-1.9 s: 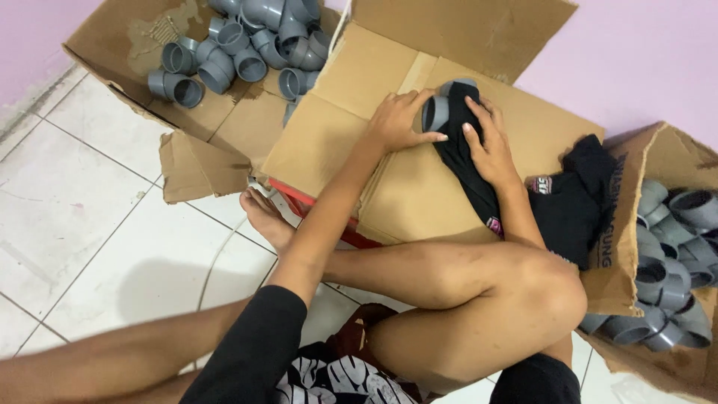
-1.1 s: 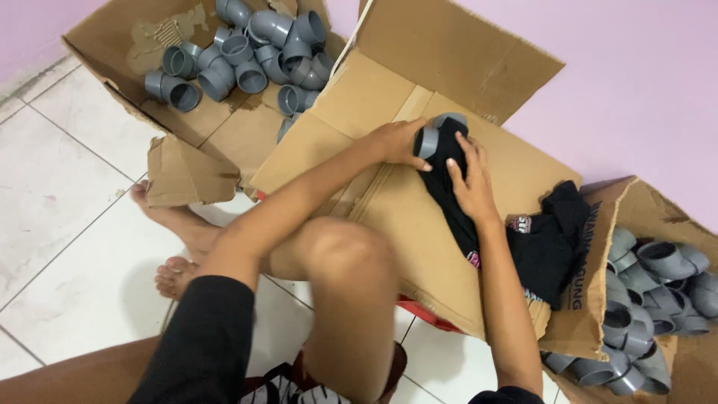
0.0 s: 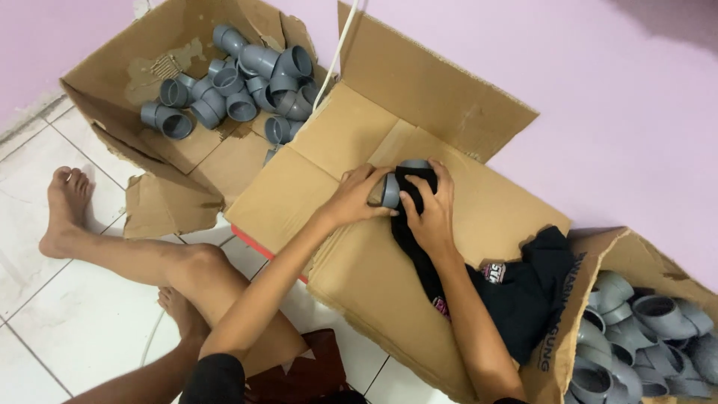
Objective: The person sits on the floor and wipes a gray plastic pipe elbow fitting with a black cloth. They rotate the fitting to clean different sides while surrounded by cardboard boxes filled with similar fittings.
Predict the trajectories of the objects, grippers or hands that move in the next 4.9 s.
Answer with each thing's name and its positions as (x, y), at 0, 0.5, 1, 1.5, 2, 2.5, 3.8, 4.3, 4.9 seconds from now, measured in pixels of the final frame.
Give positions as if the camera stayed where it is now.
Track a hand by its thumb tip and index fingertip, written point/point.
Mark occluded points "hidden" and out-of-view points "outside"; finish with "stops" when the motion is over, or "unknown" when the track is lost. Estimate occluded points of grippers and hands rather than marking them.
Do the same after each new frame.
gray plastic pipe elbow fitting: (402, 184) (375, 174) (346, 161) (338, 159) (337, 157) (332, 164) (336, 171) (339, 156) (344, 161)
black cloth with printed logo: (482, 281) (475, 258) (445, 227) (433, 222) (429, 226) (423, 226) stops
left hand: (393, 212)/(395, 168) (372, 199)/(369, 157) (349, 190)/(339, 143) (336, 183)/(332, 139) (336, 187)/(329, 138) (332, 183)/(335, 144) (327, 190)/(337, 156) (344, 175)/(336, 142) (345, 181)/(334, 155)
right hand: (404, 190)/(406, 176) (407, 144)/(403, 142) (352, 175)/(347, 161) (357, 176)/(351, 159) (344, 194)/(331, 182) (349, 183)/(342, 162) (341, 195)/(343, 179) (348, 185)/(353, 154) (361, 175)/(366, 147)

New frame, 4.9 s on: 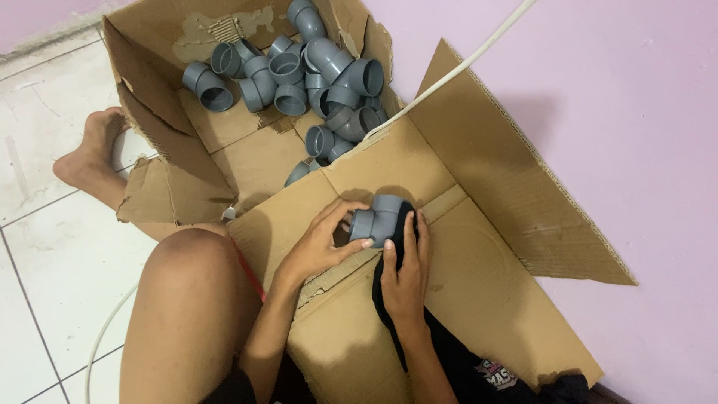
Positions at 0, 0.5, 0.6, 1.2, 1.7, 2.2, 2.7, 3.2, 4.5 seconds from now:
gray plastic pipe elbow fitting: (378, 222) (378, 241) (379, 246) (370, 230) (375, 229) (371, 242) (367, 237) (361, 232) (379, 235)
left hand: (370, 245)/(369, 209) (373, 259)/(383, 223) (373, 260)/(381, 221) (373, 246)/(368, 201) (376, 248)/(373, 204) (376, 267)/(385, 222) (365, 236)/(364, 223) (357, 223)/(354, 214) (371, 266)/(368, 240)
right hand: (390, 244)/(409, 213) (410, 236)/(404, 255) (423, 236)/(404, 254) (380, 248)/(391, 221) (402, 241)/(417, 231) (409, 240)/(411, 246) (403, 238)/(395, 264) (393, 243)/(386, 266) (378, 249)/(385, 235)

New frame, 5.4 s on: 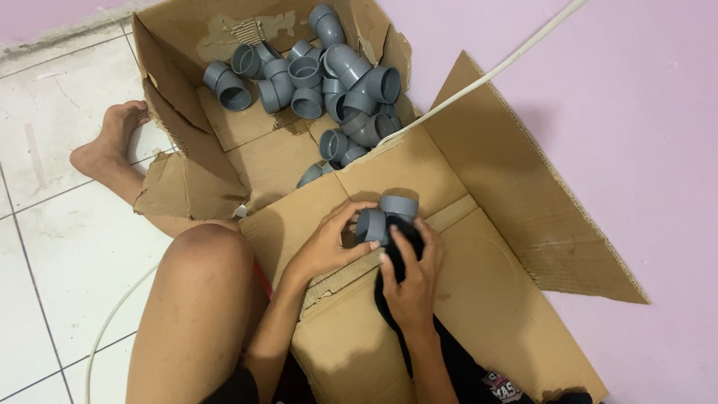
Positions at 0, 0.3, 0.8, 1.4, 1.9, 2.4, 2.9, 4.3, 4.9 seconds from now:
black cloth with printed logo: (445, 343) (446, 343) (445, 343) (445, 343) (445, 341) (446, 343) (445, 342) (435, 331) (439, 338)
right hand: (383, 253)/(392, 229) (387, 252)/(397, 226) (398, 249)/(409, 225) (399, 250)/(410, 224) (384, 252)/(394, 224) (397, 249)/(410, 225) (390, 251)/(400, 223) (387, 255)/(392, 230) (411, 256)/(413, 250)

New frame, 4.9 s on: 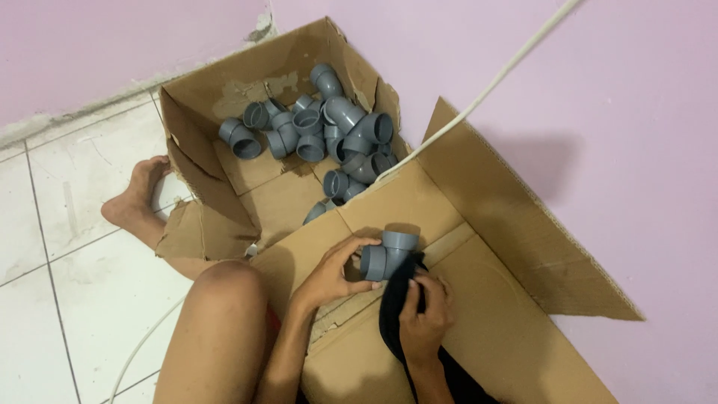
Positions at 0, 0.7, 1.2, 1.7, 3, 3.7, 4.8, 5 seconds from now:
gray plastic pipe elbow fitting: (388, 257) (383, 254) (380, 263) (383, 283) (366, 275) (370, 269) (370, 271) (365, 267)
black cloth with printed logo: (442, 365) (444, 363) (448, 371) (454, 376) (450, 370) (409, 347) stops
left hand: (378, 288)/(381, 246) (375, 287)/(375, 244) (378, 291)/(377, 251) (377, 309)/(395, 265) (379, 302)/(368, 265) (377, 289)/(381, 252) (372, 282)/(372, 250) (372, 278)/(369, 247)
right hand: (411, 282)/(412, 277) (381, 283)/(380, 262) (400, 277)/(394, 259) (419, 273)/(418, 277) (385, 281)/(403, 278) (403, 275)/(404, 291) (412, 274)/(406, 294) (392, 276)/(397, 277)

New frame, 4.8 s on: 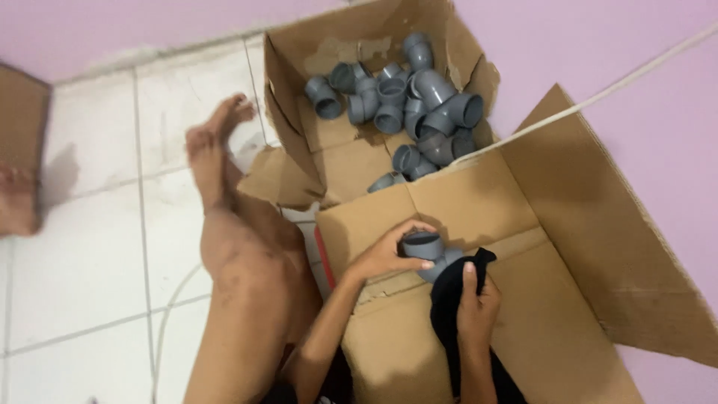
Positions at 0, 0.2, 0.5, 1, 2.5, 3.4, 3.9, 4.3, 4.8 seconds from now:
black cloth with printed logo: (451, 331) (450, 332) (450, 331) (487, 354) (500, 360) (496, 355) (452, 317) (454, 329) (448, 313)
left hand: (430, 264)/(436, 233) (431, 260)/(432, 229) (431, 271)/(418, 262) (433, 266)/(432, 240) (437, 283)/(425, 243) (442, 287)/(435, 242) (441, 281)/(446, 242) (439, 271)/(436, 240) (444, 269)/(427, 239)
right hand: (471, 266)/(460, 284) (450, 264)/(454, 266) (468, 263)/(462, 286) (460, 263)/(463, 257) (452, 271)/(446, 263) (454, 269)/(452, 261) (469, 267)/(471, 252) (473, 267)/(468, 290) (452, 271)/(453, 244)

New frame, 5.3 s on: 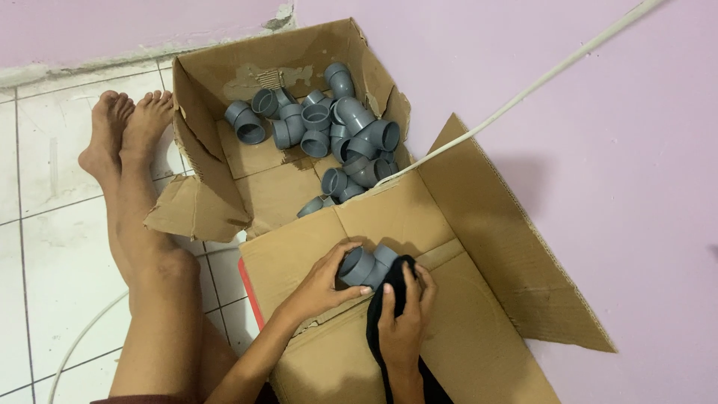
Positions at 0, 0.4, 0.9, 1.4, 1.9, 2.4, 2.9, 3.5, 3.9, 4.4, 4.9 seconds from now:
black cloth with printed logo: (379, 334) (378, 334) (378, 329) (377, 335) (378, 333) (420, 367) (425, 380) (428, 388) (423, 378) (417, 368) (416, 371)
left hand: (371, 291)/(365, 244) (373, 297)/(357, 251) (376, 296)/(358, 252) (372, 296)/(358, 250) (370, 298)/(359, 252) (362, 286)/(355, 237) (356, 287)/(353, 240) (356, 295)/(361, 250) (362, 290)/(358, 247) (359, 289)/(358, 247) (355, 292)/(358, 249)
right hand: (389, 286)/(404, 263) (386, 287)/(401, 266) (380, 287)/(397, 262) (376, 289)/(397, 267) (373, 291)/(389, 265) (349, 306)/(365, 272) (353, 306)/(349, 275) (366, 293)/(375, 267) (367, 290)/(386, 268) (366, 292)/(375, 270) (360, 294)/(374, 269)

